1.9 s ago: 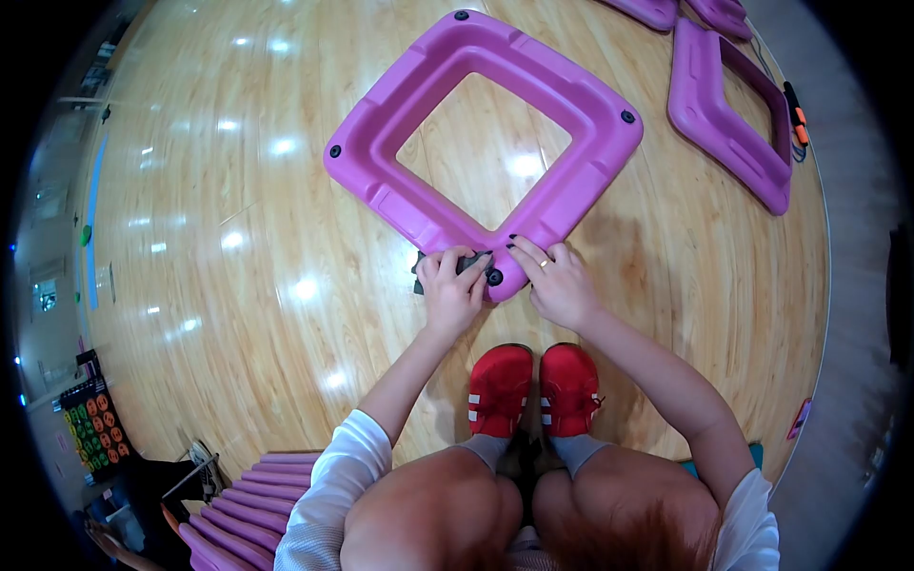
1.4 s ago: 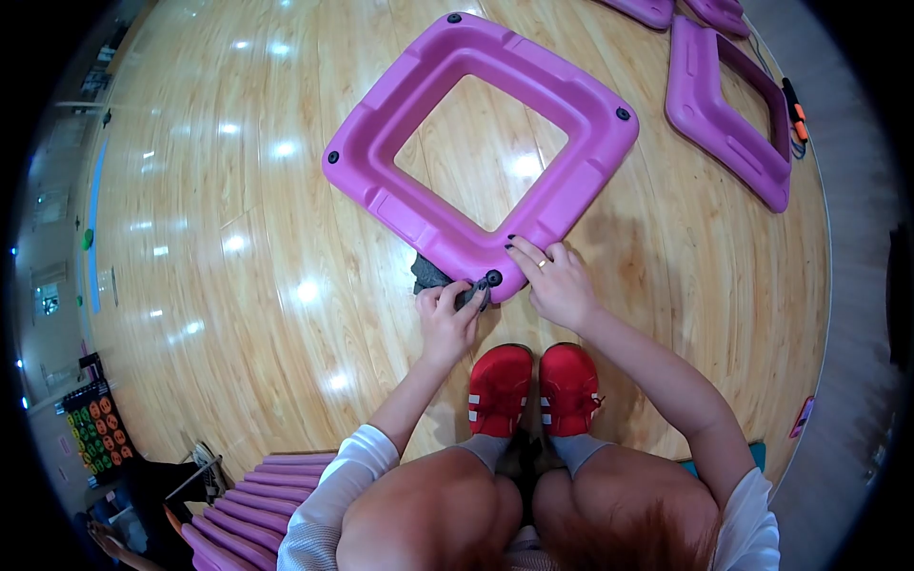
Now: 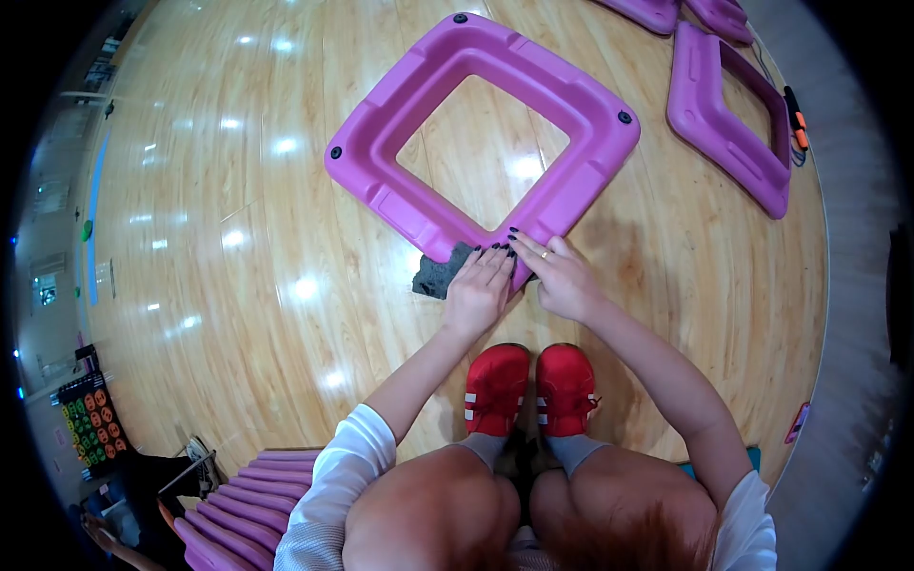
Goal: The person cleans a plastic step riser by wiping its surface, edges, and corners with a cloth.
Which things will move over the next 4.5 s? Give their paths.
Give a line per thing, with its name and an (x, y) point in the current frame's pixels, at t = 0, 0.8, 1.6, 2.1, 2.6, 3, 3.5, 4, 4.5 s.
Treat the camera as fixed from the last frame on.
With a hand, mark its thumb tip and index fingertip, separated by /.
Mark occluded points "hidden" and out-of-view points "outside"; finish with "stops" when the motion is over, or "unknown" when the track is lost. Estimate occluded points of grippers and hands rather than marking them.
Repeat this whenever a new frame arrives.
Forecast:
dark gray cloth: (446, 273) (459, 284) (442, 269) (453, 281) (446, 278) (439, 275) (443, 281) (428, 270) (464, 281)
left hand: (504, 280)/(510, 257) (501, 322)/(517, 304) (494, 283)/(504, 263) (498, 316)/(511, 299) (477, 316)/(491, 298) (463, 302)/(480, 282) (427, 255)/(436, 233) (470, 280)/(483, 258) (447, 270)/(458, 249)
right hand: (546, 279)/(516, 244) (547, 276)/(519, 243) (544, 275)/(518, 243) (546, 273)/(519, 244) (547, 276)/(514, 246) (549, 279)/(514, 248) (548, 278)/(517, 248) (565, 265)/(543, 241) (586, 240)/(571, 227)

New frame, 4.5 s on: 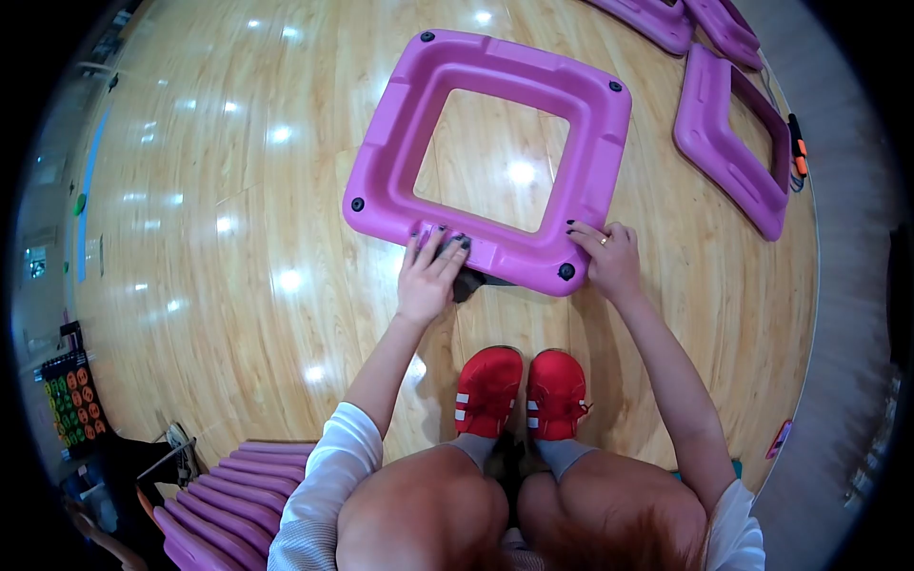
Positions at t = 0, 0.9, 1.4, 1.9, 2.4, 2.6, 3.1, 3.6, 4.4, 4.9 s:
purple plastic step riser: (490, 160) (557, 150) (559, 163) (548, 165) (544, 163) (544, 163) (550, 164) (553, 164) stops
dark gray cloth: (466, 281) (481, 275) (457, 266) (457, 266) (467, 270) (465, 270) (458, 265) (455, 244) (451, 259) (451, 245)
left hand: (449, 269)/(462, 249) (452, 266)/(469, 245) (442, 253)/(449, 232) (493, 300)/(508, 282) (529, 299)/(539, 280) (517, 305)/(531, 287) (495, 307)/(507, 285) (493, 277)/(495, 245) (482, 307)/(485, 273) (494, 273)/(496, 237)
right hand: (589, 249)/(575, 235) (540, 252)/(538, 213) (541, 281)/(534, 244) (551, 287)/(539, 252) (553, 287)/(538, 252) (553, 288)/(538, 253) (549, 286)/(538, 251) (547, 285)/(536, 249) (550, 285)/(537, 250) (551, 278)/(537, 242)

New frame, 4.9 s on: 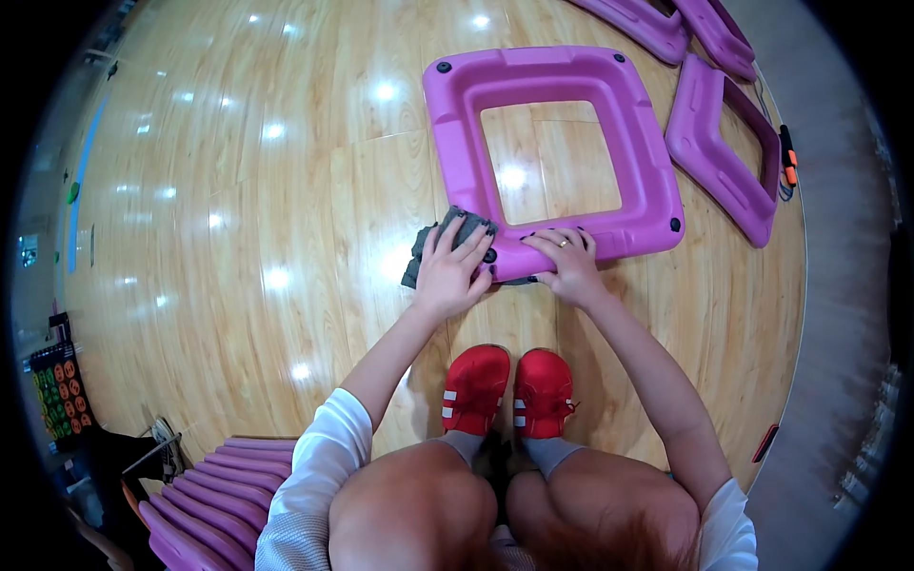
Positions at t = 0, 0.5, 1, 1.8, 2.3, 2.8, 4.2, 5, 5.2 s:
purple plastic step riser: (551, 161) (541, 162) (544, 162) (537, 162) (541, 162) (540, 159) (529, 147) (548, 160) (551, 166)
dark gray cloth: (444, 241) (450, 257) (443, 261) (449, 260) (437, 247) (436, 247) (398, 264) (423, 267) (453, 276)
left hand: (485, 270)/(488, 235) (495, 297)/(510, 271) (471, 320)/(484, 289) (495, 305)/(513, 271) (476, 281)/(481, 238) (488, 277)/(480, 234) (332, 279)/(333, 283) (415, 273)/(403, 261) (476, 293)/(469, 270)
right hand: (541, 277)/(528, 241) (547, 281)/(533, 245) (545, 280)/(532, 245) (548, 280)/(533, 245) (542, 284)/(535, 248) (486, 301)/(505, 247) (609, 267)/(601, 232) (570, 240)/(581, 223) (531, 268)/(537, 240)

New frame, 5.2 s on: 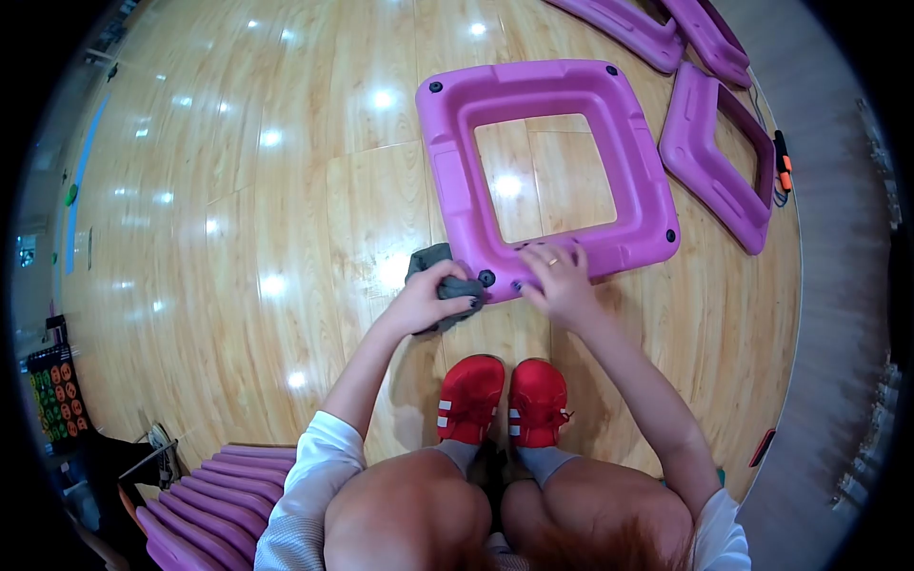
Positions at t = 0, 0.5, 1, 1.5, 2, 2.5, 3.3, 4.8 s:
purple plastic step riser: (546, 177) (548, 177) (549, 176) (549, 176) (549, 178) (548, 177) (549, 178) (525, 173)
dark gray cloth: (447, 288) (460, 299) (468, 298) (467, 306) (471, 307) (473, 307) (482, 309) (492, 308)
left hand: (470, 305)/(463, 282) (470, 330)/(480, 292) (465, 301)/(462, 286) (465, 308)/(457, 294) (477, 295)/(466, 286) (479, 290)/(454, 280) (479, 277)/(476, 241) (496, 301)/(495, 270)
right hand: (525, 280)/(531, 252) (505, 315)/(493, 289) (508, 310)/(513, 299) (501, 298)/(513, 294) (500, 302)/(505, 285) (495, 294)/(509, 262) (499, 277)/(507, 262) (514, 298)/(521, 269)

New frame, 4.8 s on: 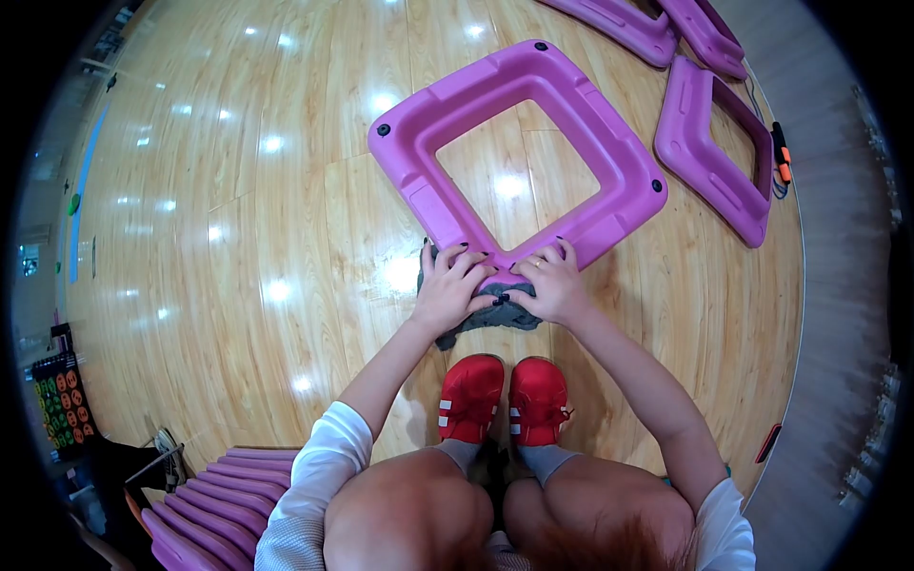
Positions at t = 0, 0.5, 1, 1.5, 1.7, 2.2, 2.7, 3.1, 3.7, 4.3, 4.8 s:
left hand: (493, 300)/(490, 270) (495, 307)/(490, 268) (495, 314)/(491, 270) (484, 289)/(486, 272) (483, 284)/(488, 272) (500, 291)/(489, 271) (495, 298)/(489, 273) (498, 306)/(488, 272) (496, 289)/(490, 275) (505, 296)/(485, 275) (499, 298)/(486, 277)
right hand: (510, 296)/(517, 267) (501, 294)/(516, 270) (502, 304)/(517, 271) (503, 290)/(513, 271) (510, 293)/(512, 271) (508, 310)/(519, 273) (512, 304)/(515, 277) (511, 291)/(520, 279) (516, 299)/(518, 279) (513, 317)/(521, 284) (503, 319)/(516, 283)

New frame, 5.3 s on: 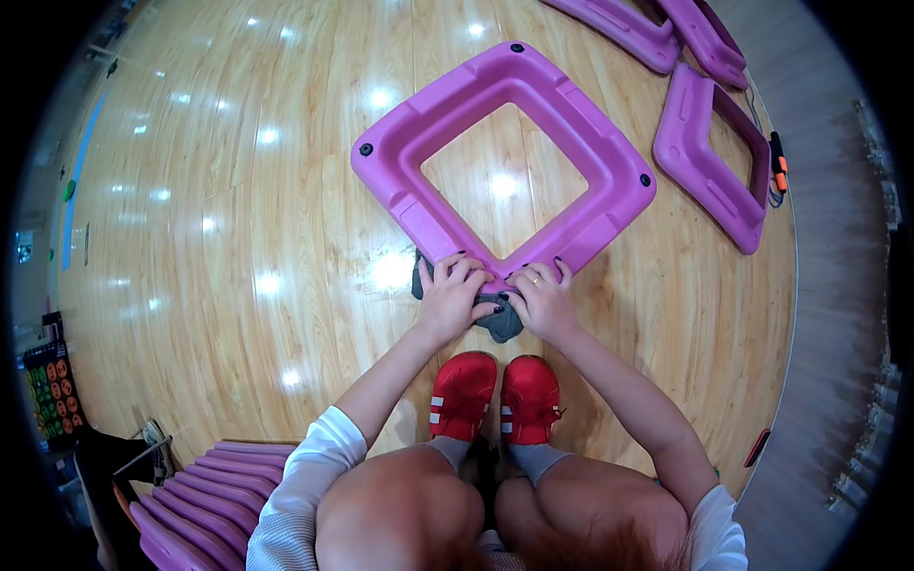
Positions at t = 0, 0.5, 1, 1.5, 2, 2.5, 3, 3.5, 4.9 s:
purple plastic step riser: (504, 177) (503, 177) (501, 177) (502, 180) (503, 180) (502, 180) (504, 162) (510, 157) (494, 154)
dark gray cloth: (493, 313) (492, 311) (493, 312) (487, 314) (496, 319) (499, 320) (458, 299) (449, 296) (409, 304)
left hand: (491, 308)/(487, 277) (493, 299)/(485, 276) (502, 289)/(483, 275) (491, 305)/(481, 278) (498, 313)/(482, 278) (500, 308)/(492, 290) (425, 302)/(431, 293) (414, 286)/(417, 279) (462, 319)/(467, 310)
right hand: (509, 297)/(513, 283) (508, 296)/(514, 281) (509, 315)/(512, 284) (503, 314)/(507, 286) (519, 303)/(503, 278) (511, 295)/(504, 272) (527, 267)/(531, 246) (531, 286)/(534, 244) (548, 263)/(525, 225)

